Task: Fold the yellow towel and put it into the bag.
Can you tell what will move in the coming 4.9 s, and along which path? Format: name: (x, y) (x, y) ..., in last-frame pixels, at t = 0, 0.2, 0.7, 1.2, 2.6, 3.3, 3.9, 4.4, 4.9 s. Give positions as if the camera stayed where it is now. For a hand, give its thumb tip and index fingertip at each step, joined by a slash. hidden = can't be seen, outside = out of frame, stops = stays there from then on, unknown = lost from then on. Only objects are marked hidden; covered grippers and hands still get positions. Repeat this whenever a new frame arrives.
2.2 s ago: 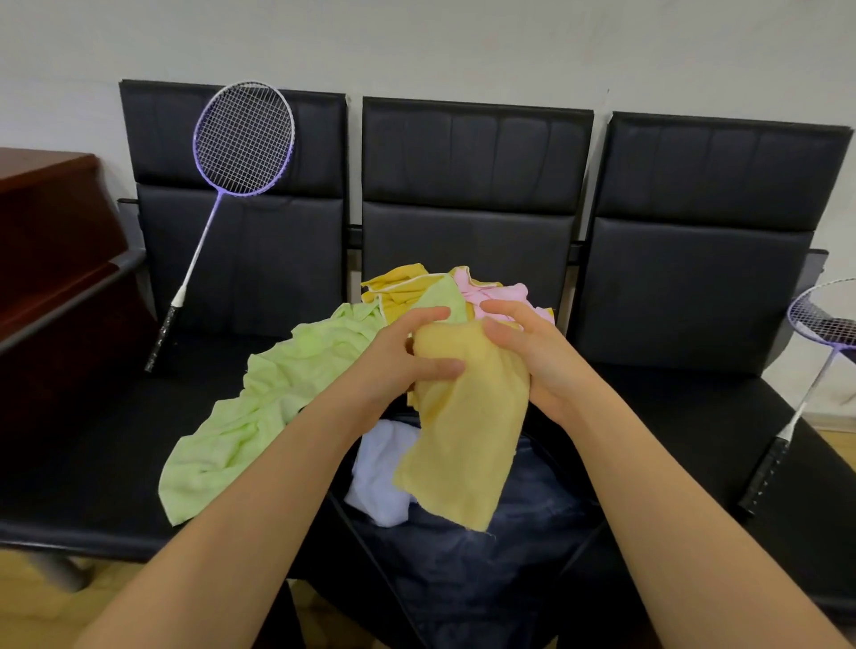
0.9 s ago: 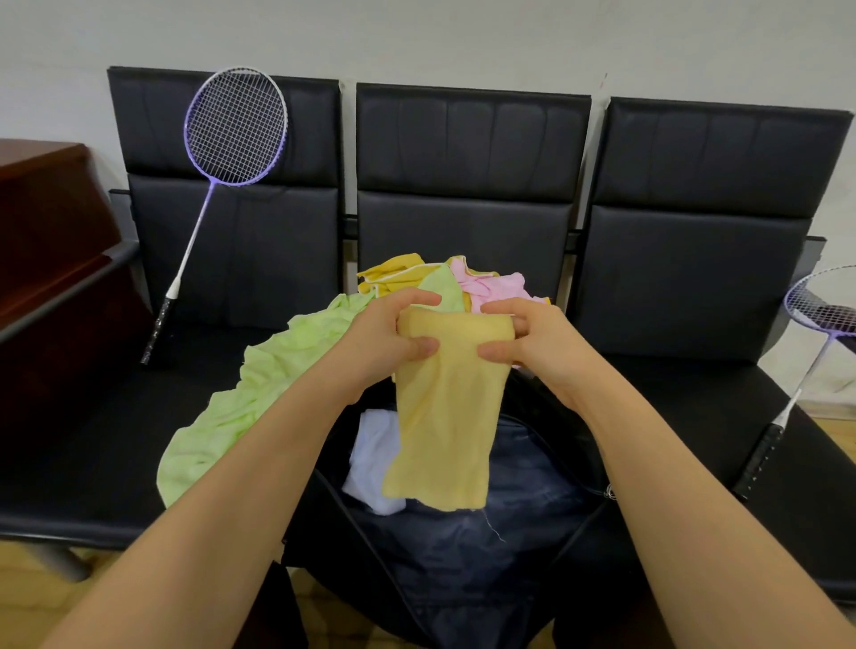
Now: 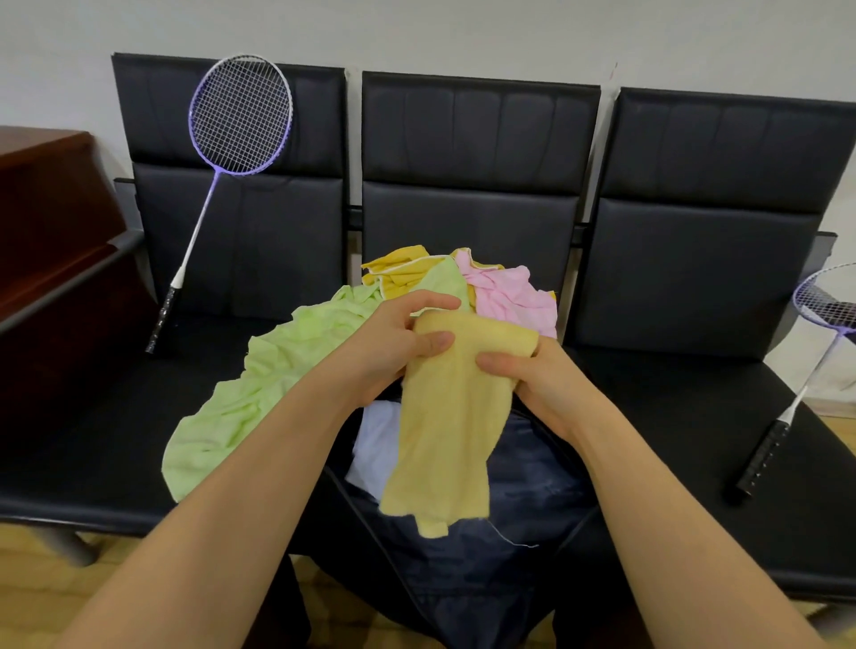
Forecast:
pale yellow towel: (452, 408) (462, 395) (476, 357) (467, 411) (461, 427) (458, 439) (450, 436) (447, 422) (447, 422)
left hand: (455, 336)/(466, 305) (420, 315)/(401, 301) (473, 352)/(477, 358) (457, 406)/(466, 404) (443, 407)/(434, 408) (472, 444)/(456, 406) (442, 439)/(427, 436) (416, 397)/(405, 395) (261, 328)/(265, 335)
right hand: (472, 363)/(468, 328) (470, 330)/(465, 319) (487, 316)/(475, 310) (477, 384)/(478, 407) (473, 396)/(473, 408) (468, 418)/(477, 430) (461, 427)/(459, 414) (457, 411)/(457, 404) (299, 314)/(296, 320)

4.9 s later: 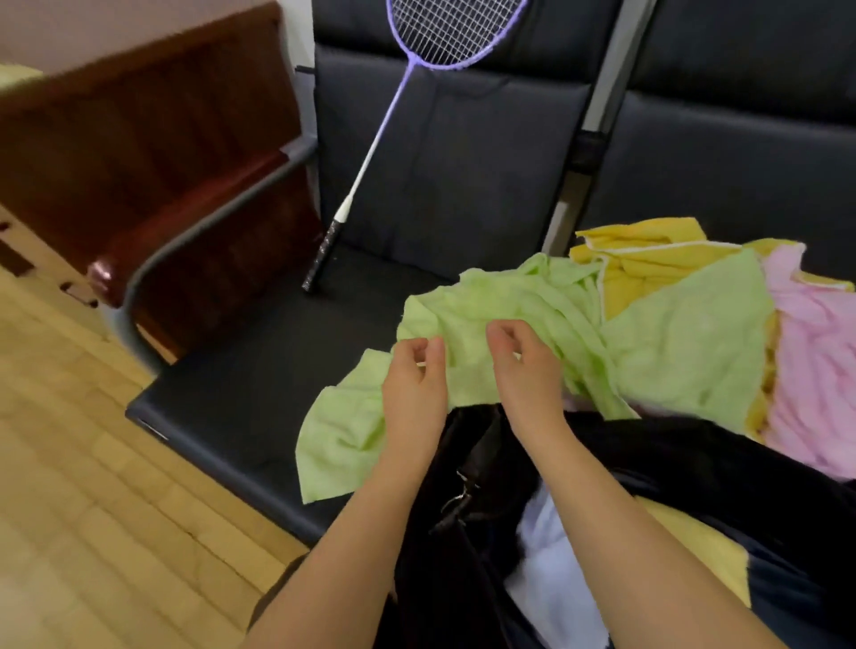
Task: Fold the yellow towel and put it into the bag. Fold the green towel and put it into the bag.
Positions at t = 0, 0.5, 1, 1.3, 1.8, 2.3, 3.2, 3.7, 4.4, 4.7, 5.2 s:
light green towel: (435, 348) (435, 348) (438, 370) (438, 372) (469, 433) (458, 474) outside outside outside outside outside
left hand: (434, 335)/(435, 340) (450, 339)/(435, 339) (432, 373)/(443, 380) (457, 394)/(456, 414) (496, 520)/(492, 541) (460, 426)/(446, 427) outside outside outside outside outside
right hand: (490, 324)/(483, 329) (477, 311)/(474, 330) (488, 359)/(483, 373) (501, 369)/(496, 382) (477, 381)/(480, 376) (484, 396)/(446, 435) outside outside outside outside outside

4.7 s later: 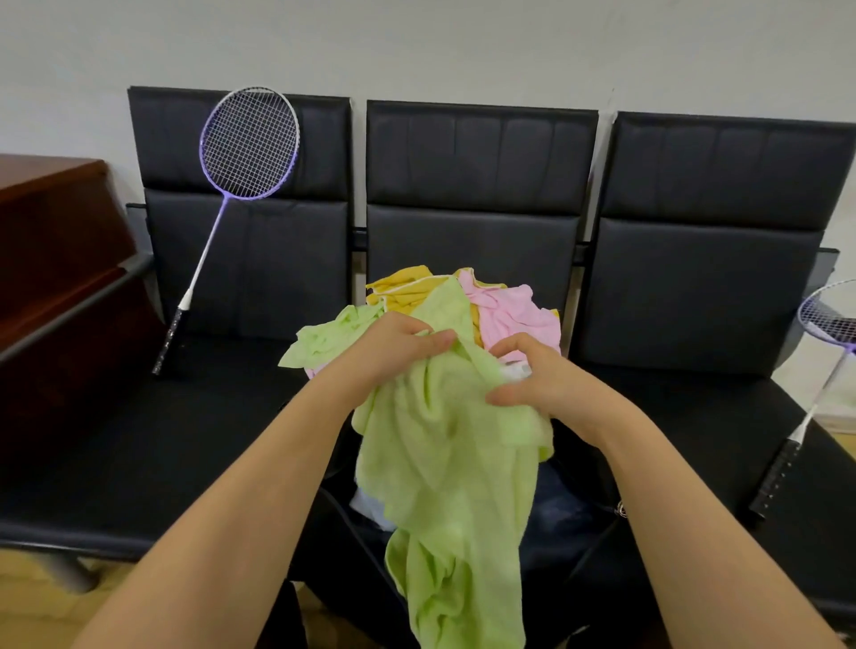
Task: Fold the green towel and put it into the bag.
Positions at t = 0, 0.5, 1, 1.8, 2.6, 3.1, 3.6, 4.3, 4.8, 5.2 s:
light green towel: (455, 482) (448, 491) (442, 486) (438, 498) (446, 504) (446, 504) (445, 472) (453, 391) (492, 261) (472, 287)
left hand: (461, 333)/(424, 354) (487, 350)/(497, 337) (460, 325)/(450, 350) (462, 331)/(465, 333) (453, 361)/(446, 381) (460, 339)/(458, 361) (450, 284)/(450, 276) (421, 232)/(419, 226) (411, 58)/(386, 28) (468, 98)/(444, 69)
right hand: (477, 399)/(482, 360) (485, 343)/(463, 353) (461, 384)/(474, 342) (470, 355)/(475, 369) (483, 347)/(486, 360) (478, 315)/(460, 340) (458, 291)/(458, 269) (491, 311)/(497, 310) (578, 39)/(562, 52) (498, 94)/(505, 118)

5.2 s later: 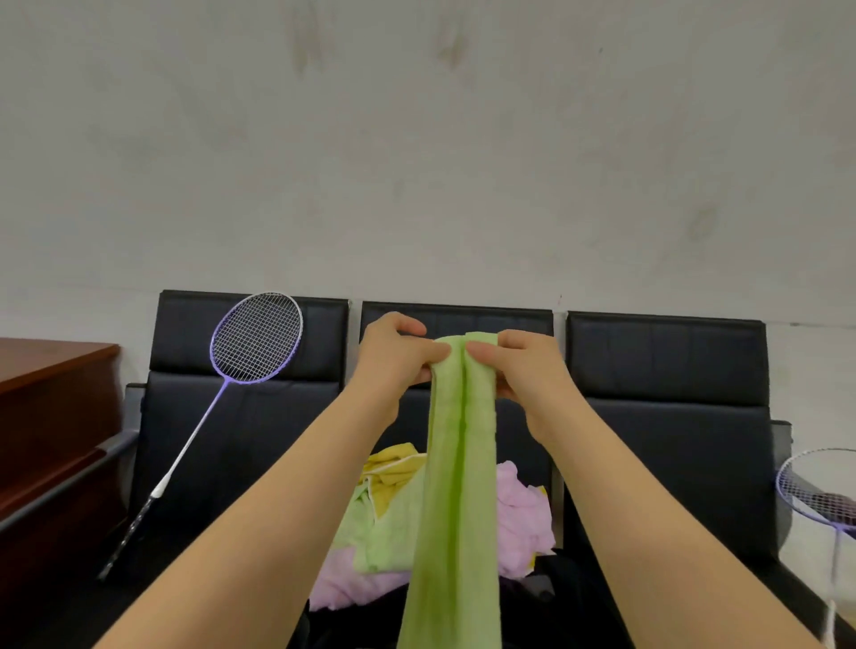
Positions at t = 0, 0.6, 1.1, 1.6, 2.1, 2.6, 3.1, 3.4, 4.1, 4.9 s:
light green towel: (456, 508) (439, 558) (468, 564) outside outside outside outside outside outside outside
left hand: (445, 349)/(426, 331) (439, 388)/(442, 361) (495, 478)/(497, 459) (458, 499)/(481, 498) (458, 589)/(475, 586) (451, 466)/(456, 455) (453, 506)/(440, 513) (440, 492)/(437, 513) (474, 539)/(445, 492) (473, 538)/(459, 468)
right hand: (468, 348)/(475, 360) (482, 380)/(477, 366) (483, 379)/(473, 380) (470, 578)/(459, 547) (503, 480)/(468, 505) (502, 467)/(480, 462) (507, 462)/(481, 462) (496, 498)/(496, 486) (486, 557)/(489, 500) (495, 522)/(504, 461)

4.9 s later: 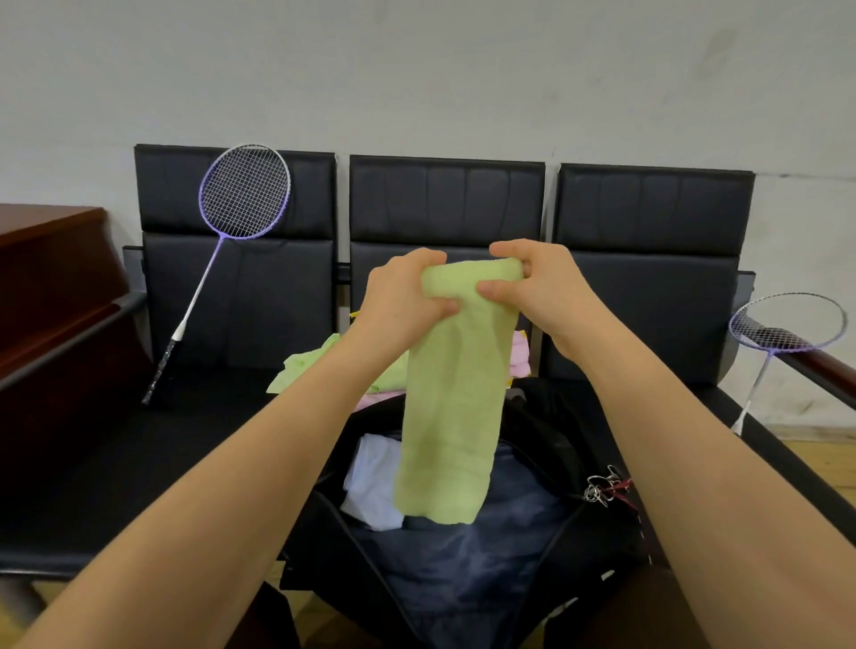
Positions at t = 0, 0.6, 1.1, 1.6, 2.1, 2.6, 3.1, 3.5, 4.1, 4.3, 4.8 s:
light green towel: (455, 392) (461, 390) (456, 433) (443, 459) (437, 461) (453, 473) (450, 433) (442, 439) (438, 439) (448, 451) (498, 444)
left hand: (456, 298)/(446, 251) (460, 290)/(446, 280) (448, 371)/(454, 354) (439, 398)/(401, 353) (436, 404)/(428, 405) (426, 382)/(404, 388) (447, 412)/(456, 423) (434, 428)/(432, 420) (435, 436)/(428, 426) (444, 456)/(443, 441) (494, 427)/(483, 422)
right hand: (475, 285)/(485, 246) (475, 281)/(472, 273) (463, 254)/(450, 282) (445, 391)/(445, 372) (445, 411)/(444, 398) (456, 403)/(453, 399) (457, 387)/(445, 390) (455, 403)/(452, 425) (453, 415)/(437, 429) (463, 429)/(456, 426) (507, 431)/(515, 417)

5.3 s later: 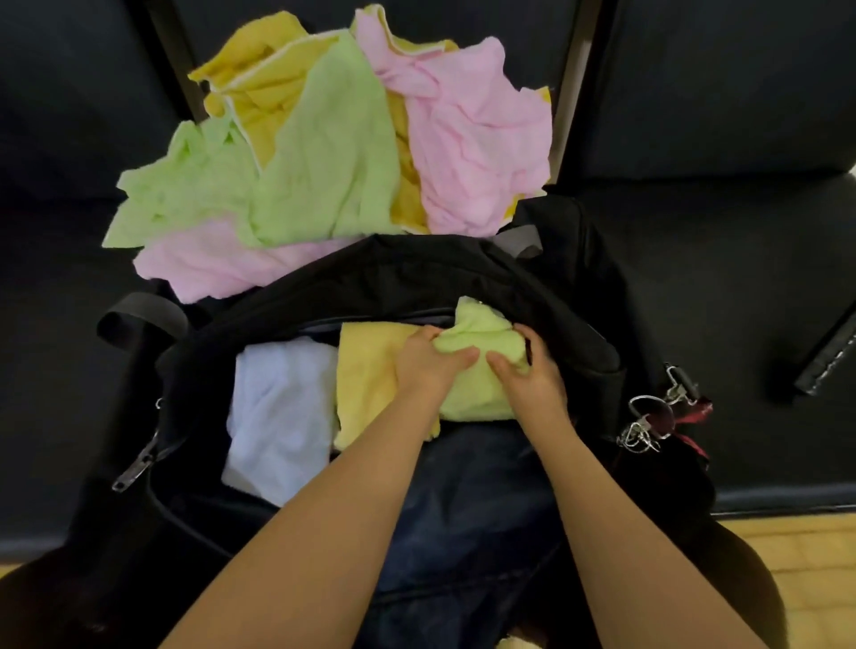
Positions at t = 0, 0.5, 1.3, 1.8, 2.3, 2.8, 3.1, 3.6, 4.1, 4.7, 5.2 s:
light green towel: (308, 167) (308, 167) (350, 138) (260, 147) (228, 312) (185, 530) (221, 486) (331, 612) (302, 625) (338, 636) (332, 592)
left hand: (480, 346)/(450, 335) (409, 240)/(366, 235) (336, 130)/(305, 148) outside unknown
right hand: (489, 349)/(512, 323) (459, 248)/(474, 241) (370, 130)/(373, 165) (251, 112)/(247, 127) outside (55, 610)/(47, 456) unknown

